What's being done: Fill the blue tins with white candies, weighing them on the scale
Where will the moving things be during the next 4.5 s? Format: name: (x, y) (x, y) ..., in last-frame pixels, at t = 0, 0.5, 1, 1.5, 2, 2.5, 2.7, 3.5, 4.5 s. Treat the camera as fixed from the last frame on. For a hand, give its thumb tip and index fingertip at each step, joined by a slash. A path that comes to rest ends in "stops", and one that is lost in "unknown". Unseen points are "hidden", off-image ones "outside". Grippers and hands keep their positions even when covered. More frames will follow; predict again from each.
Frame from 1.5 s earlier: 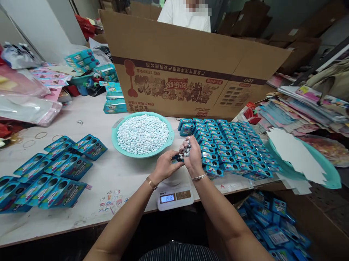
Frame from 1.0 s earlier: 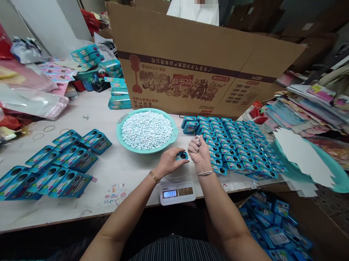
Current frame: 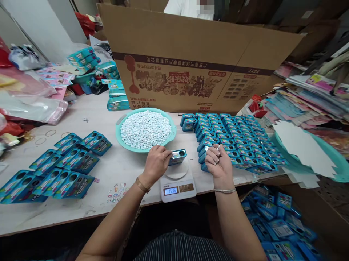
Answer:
handful of white candies: (217, 150) (212, 149) (212, 150) (216, 150) (222, 152) (232, 156) (235, 158) (227, 159) (216, 157)
blue candy tin: (177, 157) (177, 157) (177, 157) (177, 157) (186, 141) (193, 122) (189, 128) stops
blue candy tin: (101, 146) (101, 146) (101, 146) (101, 146) (101, 146) (101, 146) (101, 146) (162, 168) (179, 154)
blue candy tin: (92, 139) (92, 139) (92, 139) (92, 139) (92, 139) (92, 139) (92, 139) (155, 171) (136, 168)
left hand: (171, 154)/(173, 154) (175, 157)/(177, 158) (177, 155)/(181, 154) (158, 131)/(159, 127) (187, 144)/(189, 139) (191, 124)/(189, 108) (139, 117)/(123, 103) (161, 172)/(164, 149) (142, 170)/(142, 155)
right hand: (218, 143)/(219, 148) (214, 143)/(215, 148) (215, 144)/(216, 150) (219, 146)/(219, 151) (221, 147)/(223, 151) (229, 153)/(233, 155) (230, 156)/(236, 157) (225, 156)/(229, 159) (214, 151)/(217, 154)

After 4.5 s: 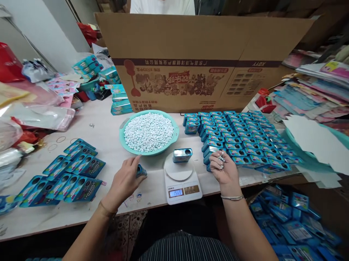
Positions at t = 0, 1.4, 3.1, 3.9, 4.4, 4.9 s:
handful of white candies: (221, 157) (197, 141) hidden (191, 163) (203, 161) (226, 160)
blue candy tin: (183, 155) (185, 154) (188, 160) (187, 157) (181, 154) (180, 158)
blue candy tin: (140, 171) (133, 174) stops
left hand: (146, 173)/(145, 157) (190, 157)/(193, 152) (182, 166)/(190, 150) (182, 161)/(191, 144) (183, 158)/(179, 150) (163, 161)/(151, 146)
right hand: (218, 151)/(222, 155) (197, 131)/(197, 138) unknown

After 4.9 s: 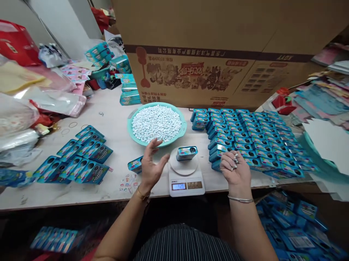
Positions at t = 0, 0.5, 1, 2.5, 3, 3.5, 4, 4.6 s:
handful of white candies: (234, 159) (237, 160) (242, 163) (243, 170) (230, 165) (219, 148) (234, 152) (247, 163)
blue candy tin: (187, 153) (187, 153) (191, 151) (202, 127) stops
blue candy tin: (136, 165) (136, 165) (136, 165) (185, 154) (185, 154) (185, 154) (203, 137) (200, 133)
left hand: (169, 155)/(159, 139) (179, 156)/(170, 136) (193, 154)/(193, 147) (183, 158)/(181, 143) (141, 163)/(131, 153) (186, 158)/(182, 142) (201, 141)/(202, 136) (123, 128)/(98, 116)
right hand: (231, 152)/(237, 155) (234, 151)/(238, 155) (241, 153)/(243, 157) (239, 161)/(243, 164) (227, 154)/(232, 158) (218, 138)/(220, 143) (231, 142)/(235, 147) (240, 155)/(249, 156)

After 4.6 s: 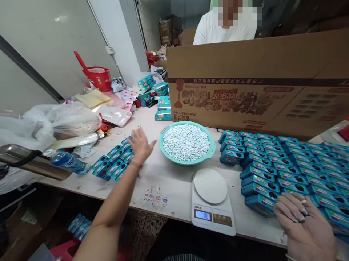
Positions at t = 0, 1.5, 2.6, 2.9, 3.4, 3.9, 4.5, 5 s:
handful of white candies: (303, 210) (302, 217) (259, 181) (247, 187) (230, 188) (236, 187) (288, 211) (284, 209)
blue candy tin: (139, 161) (139, 161) (215, 172) (215, 174) (223, 184) (224, 177) (237, 166) (235, 163)
blue candy tin: hidden (189, 183) (162, 179) stops
left hand: (159, 141)/(143, 130) (190, 188)/(192, 177) (214, 177)/(212, 159) (213, 178)/(213, 169) (216, 185)/(228, 182) (224, 182)/(228, 175) (236, 171)/(241, 158) (217, 182)/(200, 145)
right hand: (291, 196)/(306, 202) (296, 201)/(305, 211) (257, 165)/(261, 173) (253, 176)/(253, 179) (232, 172)/(234, 177) (239, 176)/(241, 179) (286, 193)/(293, 200) (282, 194)/(289, 198)

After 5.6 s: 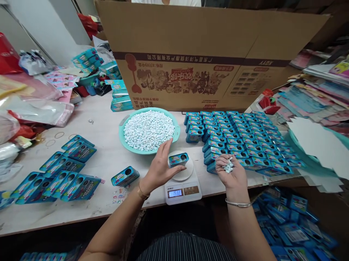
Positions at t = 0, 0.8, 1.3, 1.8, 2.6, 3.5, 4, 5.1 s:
handful of white candies: (229, 166) (239, 168) (227, 166) (233, 168) (218, 155) (203, 150) (194, 149) (206, 146)
blue candy tin: (125, 177) (125, 177) (136, 174) (182, 160) (182, 160) (184, 159) (184, 158) (181, 160)
left hand: (184, 166)/(174, 138) (188, 148)/(183, 131) (138, 176)/(134, 170) (178, 166)/(164, 144) (167, 166)/(155, 147) (188, 163)/(186, 149) (189, 161)/(189, 153) (179, 163)/(176, 151)
right hand: (227, 155)/(231, 157) (237, 158)/(242, 160) (224, 155)/(228, 157) (230, 157)/(234, 160) (217, 145)/(219, 149) (205, 136)/(201, 142) (199, 135)/(195, 142) (208, 133)/(205, 141)

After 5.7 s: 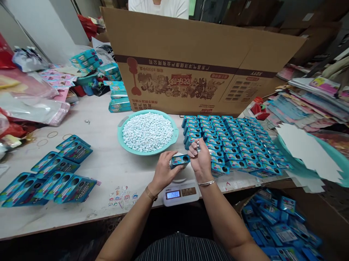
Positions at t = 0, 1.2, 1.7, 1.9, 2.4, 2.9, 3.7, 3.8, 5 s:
handful of white candies: (197, 146) hidden hidden hidden (201, 154) (200, 150) (202, 156) (202, 156) hidden
left hand: (182, 165)/(179, 152) (181, 165)/(178, 152) (180, 163)/(178, 154) (179, 161)/(179, 160) (179, 160)/(180, 159) (188, 157)/(189, 159) (147, 170)/(147, 168) (146, 173)/(146, 171) (151, 181)/(150, 178)
right hand: (200, 134)/(198, 142) (182, 154)/(180, 157) (188, 149)/(188, 155) (189, 149)/(189, 154) (194, 148)/(192, 150) (193, 146)/(192, 152) (200, 149)/(197, 149) (199, 149)/(196, 150) (185, 153)/(186, 159)

